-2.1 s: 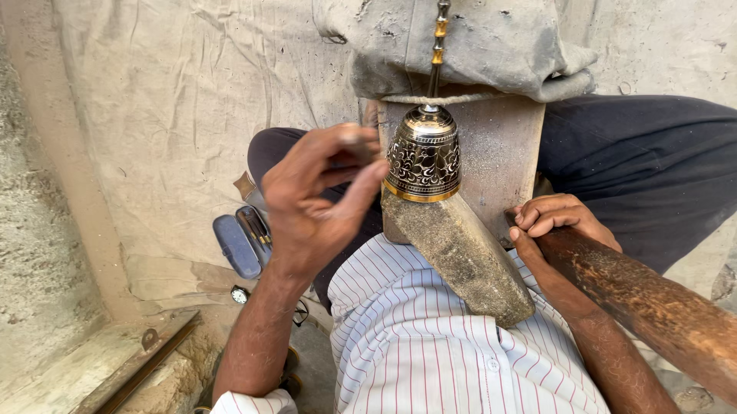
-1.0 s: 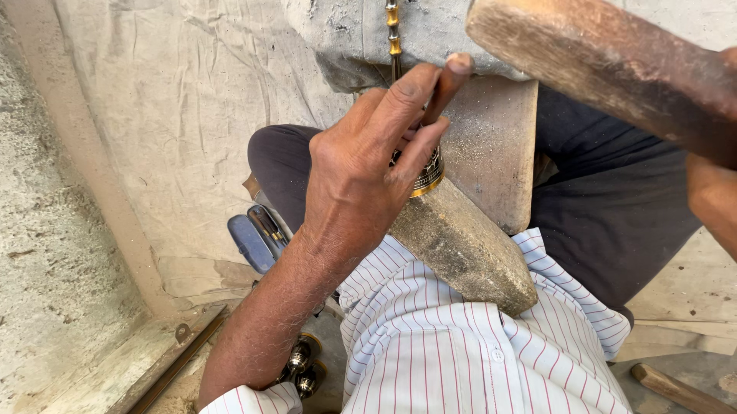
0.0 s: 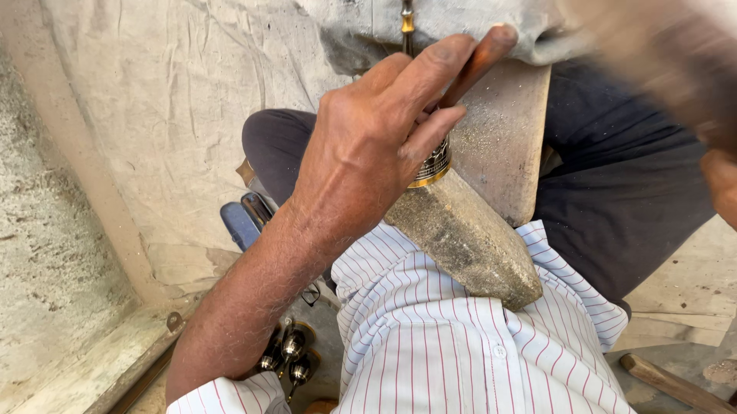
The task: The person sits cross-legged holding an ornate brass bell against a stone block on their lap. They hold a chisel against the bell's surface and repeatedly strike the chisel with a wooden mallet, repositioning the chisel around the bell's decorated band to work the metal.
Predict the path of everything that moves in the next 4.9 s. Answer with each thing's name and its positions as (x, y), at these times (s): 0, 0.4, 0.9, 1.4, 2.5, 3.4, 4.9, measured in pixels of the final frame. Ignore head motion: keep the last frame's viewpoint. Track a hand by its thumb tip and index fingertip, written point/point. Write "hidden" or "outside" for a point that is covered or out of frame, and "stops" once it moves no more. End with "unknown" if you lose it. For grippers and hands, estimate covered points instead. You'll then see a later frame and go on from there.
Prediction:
wooden-handled chisel: (470, 71) (476, 73) (485, 77) (493, 79) (499, 67) (406, 110) (429, 99)
wooden mallet: (662, 63) (688, 69) (683, 79) (711, 100) (711, 143) (703, 101) (628, 44)
left hand: (457, 116)/(459, 44) (460, 119)/(479, 38) (465, 122)/(491, 45) (471, 127)/(519, 40) (483, 109)/(514, 35) (432, 125)/(397, 84) (442, 126)/(421, 74)
right hand: (685, 128)/(684, 116) (687, 137)/(683, 122) (688, 156)/(681, 138) (689, 169)/(681, 144) (663, 166)/(672, 157) (606, 163)/(642, 133) (677, 146)/(700, 117)

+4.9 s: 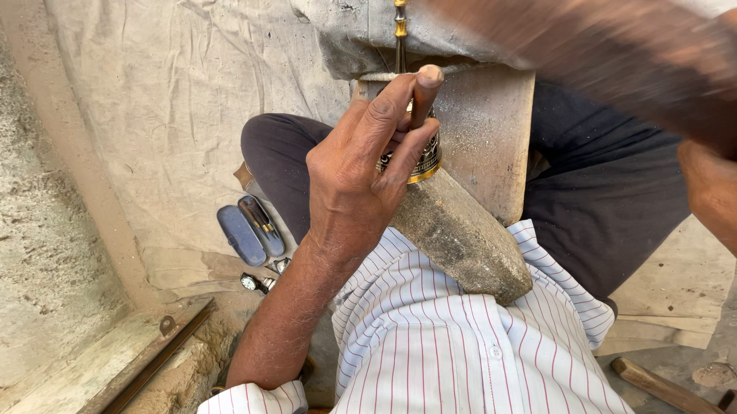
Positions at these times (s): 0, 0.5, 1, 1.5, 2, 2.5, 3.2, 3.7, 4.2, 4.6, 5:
wooden-handled chisel: (421, 103) (428, 102) (433, 102) (437, 99) (433, 97) (443, 80) (395, 110) (392, 120) (398, 130) (396, 138) (302, 102)
wooden mallet: (610, 58) (665, 69) (589, 76) (667, 67) (689, 151) (701, 81) outside (567, 68) (538, 85) (525, 97) (668, 190)
left hand: (434, 130)/(413, 79) (438, 130)/(419, 80) (439, 129)/(423, 73) (441, 127)/(431, 69) (438, 120)/(430, 71) (443, 120)/(433, 56) (422, 132)/(390, 91) (424, 135)/(389, 103) (426, 134)/(401, 126) (423, 135)/(399, 134) (339, 108)/(320, 91)
right hand: (659, 154)/(679, 127) (662, 158)/(680, 130) (663, 160)/(680, 132) (669, 162)/(687, 134) (597, 182)/(650, 149) (621, 123)/(643, 118) (643, 104)/(664, 92) (646, 120)/(666, 106) (638, 120)/(657, 102) (622, 143)/(638, 122) (565, 177)/(629, 156)

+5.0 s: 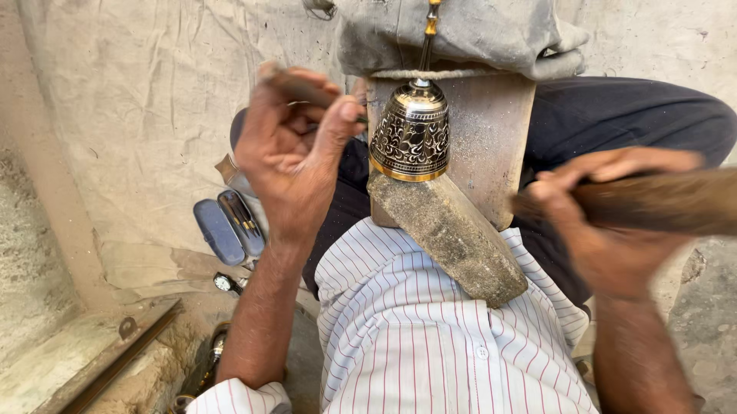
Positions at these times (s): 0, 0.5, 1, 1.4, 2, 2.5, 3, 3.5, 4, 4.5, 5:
wooden-handled chisel: (309, 94) (480, 97) (506, 115) (517, 124) (522, 136) (522, 145) (530, 155) (529, 158) (523, 157) (526, 162) (528, 162)
wooden mallet: (645, 202) (694, 198) outside (710, 181) (669, 205) (704, 223) (722, 281) (724, 268) (723, 269) (647, 243) (694, 251)
left hand: (347, 104)/(328, 85) (460, 141)/(482, 72) (485, 143)/(525, 78) (489, 148)/(527, 99) (496, 161)/(552, 111) (488, 168)/(548, 126) (494, 165)/(542, 132) (498, 168)/(542, 137) (501, 173)/(549, 145) (504, 169)/(536, 150) (479, 168)/(531, 145)
right hand: (553, 187)/(612, 170) (617, 211)/(665, 174) (650, 257)/(663, 242) outside/(720, 242) (629, 271)/(660, 259) (609, 265)/(645, 265) (598, 276)/(634, 265) (607, 283)/(640, 277) (599, 286)/(635, 278) (597, 286)/(637, 274) (605, 268)/(642, 261)

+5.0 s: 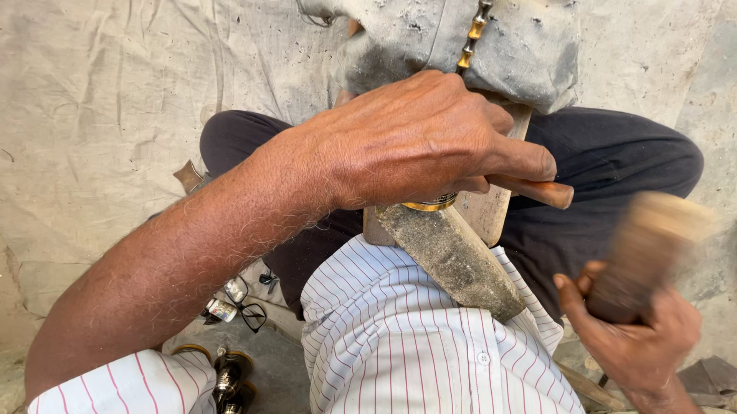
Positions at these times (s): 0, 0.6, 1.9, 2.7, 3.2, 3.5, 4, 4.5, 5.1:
wooden-handled chisel: (525, 187) (515, 122) (518, 164) (522, 170) (518, 176) (517, 176) (525, 174) (522, 179) (507, 122)
wooden mallet: (643, 260) (636, 236) (652, 234) (666, 252) (596, 240) (593, 244) (663, 302) (659, 312) (621, 216)
left hand: (477, 190)/(529, 172) (501, 142)/(511, 102) (481, 182)/(542, 143) (486, 177)/(538, 159) (476, 186)/(537, 164) (481, 183)/(526, 163) (487, 183)/(532, 163) (487, 186)/(523, 166) (483, 158)/(526, 103)
right hand: (569, 275)/(601, 269) (548, 222)/(586, 209) (570, 264)/(595, 263) (575, 270)/(600, 273) (561, 285)/(588, 286) (557, 280)/(589, 275) (573, 271)/(594, 271) (570, 282)/(601, 267) (521, 228)/(544, 219)

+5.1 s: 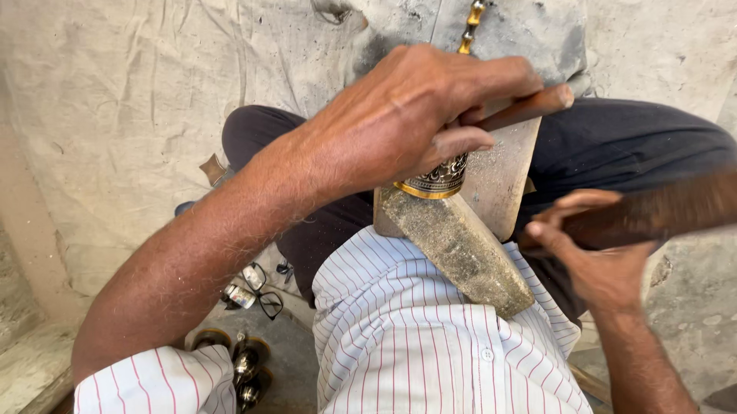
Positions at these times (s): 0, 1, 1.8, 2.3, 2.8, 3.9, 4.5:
wooden-handled chisel: (518, 110) (503, 127) (503, 133) (412, 126) hidden (418, 127) (429, 130)
wooden mallet: (651, 214) (672, 224) (685, 187) (628, 160) (534, 130) (518, 89) (541, 99)
left hand: (493, 148)/(536, 90) (489, 157)/(534, 107) (473, 163)/(512, 114) (428, 155)/(412, 104) (432, 153)/(411, 135) (438, 151)/(419, 109) (440, 152)/(426, 101)
right hand: (541, 225)/(565, 216) (614, 222)/(645, 206) (660, 232)/(673, 221) (536, 199)/(563, 180) (677, 173)/(669, 155) (665, 124)/(658, 81) (671, 146)/(665, 83)

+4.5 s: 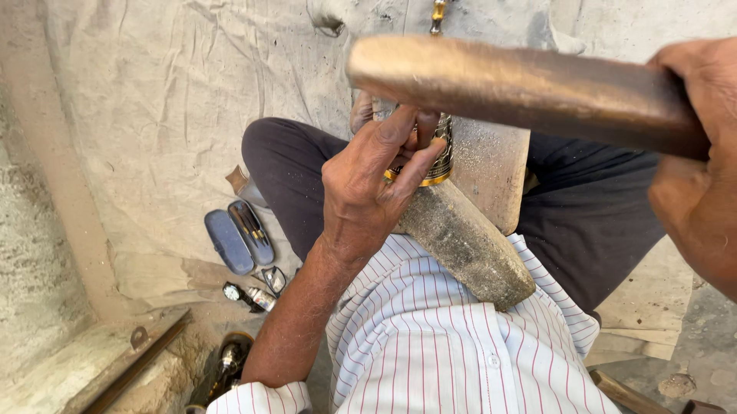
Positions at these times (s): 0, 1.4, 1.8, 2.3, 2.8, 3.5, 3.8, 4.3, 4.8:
wooden-handled chisel: (425, 129) (411, 115) (420, 122) (382, 133) (291, 145) (489, 137) (500, 146) (499, 154) (503, 156)
wooden mallet: (536, 92) (659, 57) (549, 51) (622, 37) (637, 203) (646, 200) (632, 209) (596, 198) (578, 210)
left hand: (438, 150)/(418, 101) (433, 144)/(408, 92) (438, 144)/(419, 101) (414, 148)/(389, 108) (309, 157)/(293, 134) (482, 160)/(502, 120) (473, 174)/(519, 127) (498, 167)/(495, 140) (483, 169)/(507, 136)
right hand: (676, 128)/(658, 65) (662, 126)/(659, 74) (673, 93)/(674, 42) (674, 101)/(694, 74) (511, 179)/(540, 176) (559, 264)/(585, 244) (556, 266)/(581, 246) (553, 262)/(579, 255) (552, 266)/(576, 255)

